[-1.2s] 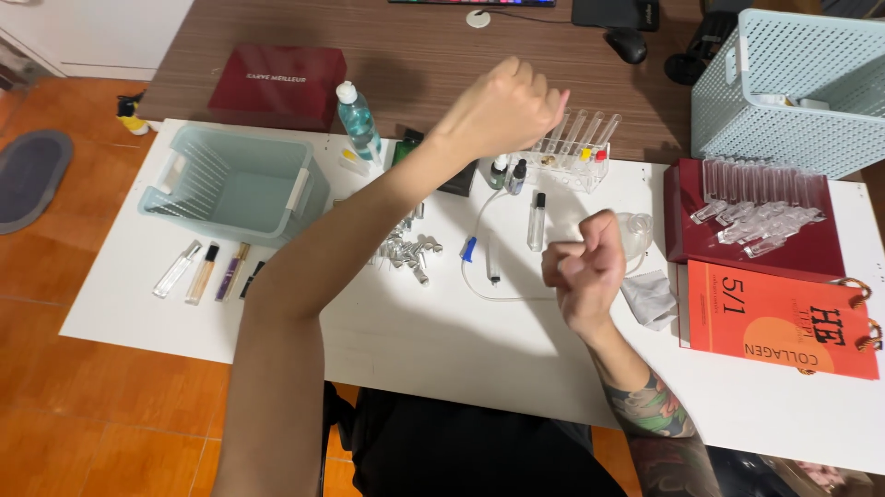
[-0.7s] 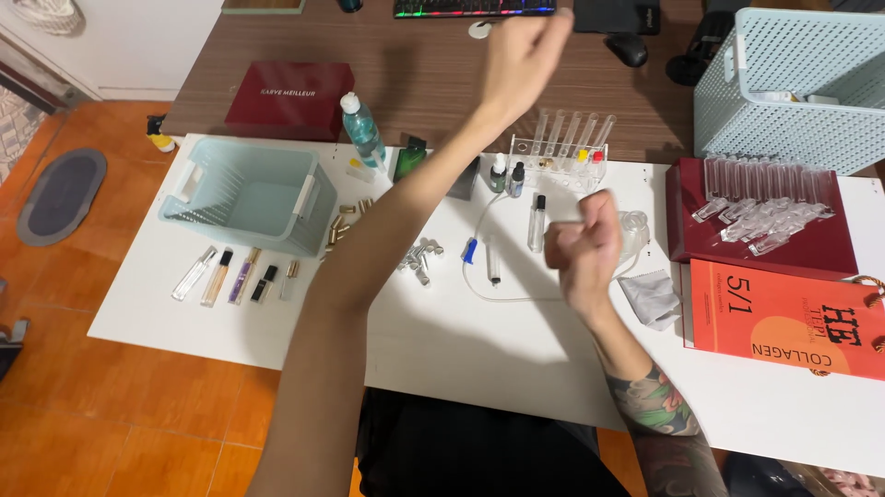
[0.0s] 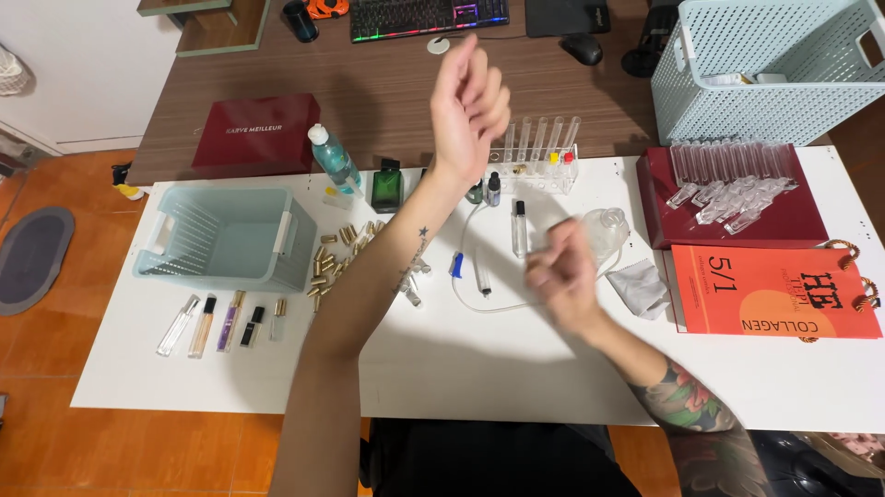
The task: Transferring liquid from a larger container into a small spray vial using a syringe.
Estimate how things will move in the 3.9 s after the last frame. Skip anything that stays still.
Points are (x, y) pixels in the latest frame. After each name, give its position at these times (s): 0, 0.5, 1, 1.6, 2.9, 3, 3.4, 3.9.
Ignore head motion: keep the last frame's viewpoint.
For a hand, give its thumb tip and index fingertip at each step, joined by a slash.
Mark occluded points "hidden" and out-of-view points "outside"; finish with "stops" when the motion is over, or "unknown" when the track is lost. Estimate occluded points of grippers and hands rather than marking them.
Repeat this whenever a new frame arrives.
small clear glass spray vial: hidden hidden hidden (517, 244) (517, 284) stops
silver vial cap: hidden hidden hidden hidden (533, 260) (532, 258) (517, 255) (513, 268)
left hand: (468, 44)/(463, 100) (538, 112)/(509, 136) (538, 138)/(517, 153) (520, 261)/(514, 232) (517, 296)/(518, 274) (519, 300)/(521, 278) (511, 293)/(518, 276) (509, 296)/(509, 264)
right hand: (552, 258)/(567, 246) (579, 277)/(575, 271) (545, 319)/(553, 299) (555, 212)/(539, 188) (542, 265)/(542, 252) (541, 265)/(542, 251) (507, 306)/(519, 244) (507, 302)/(518, 250)

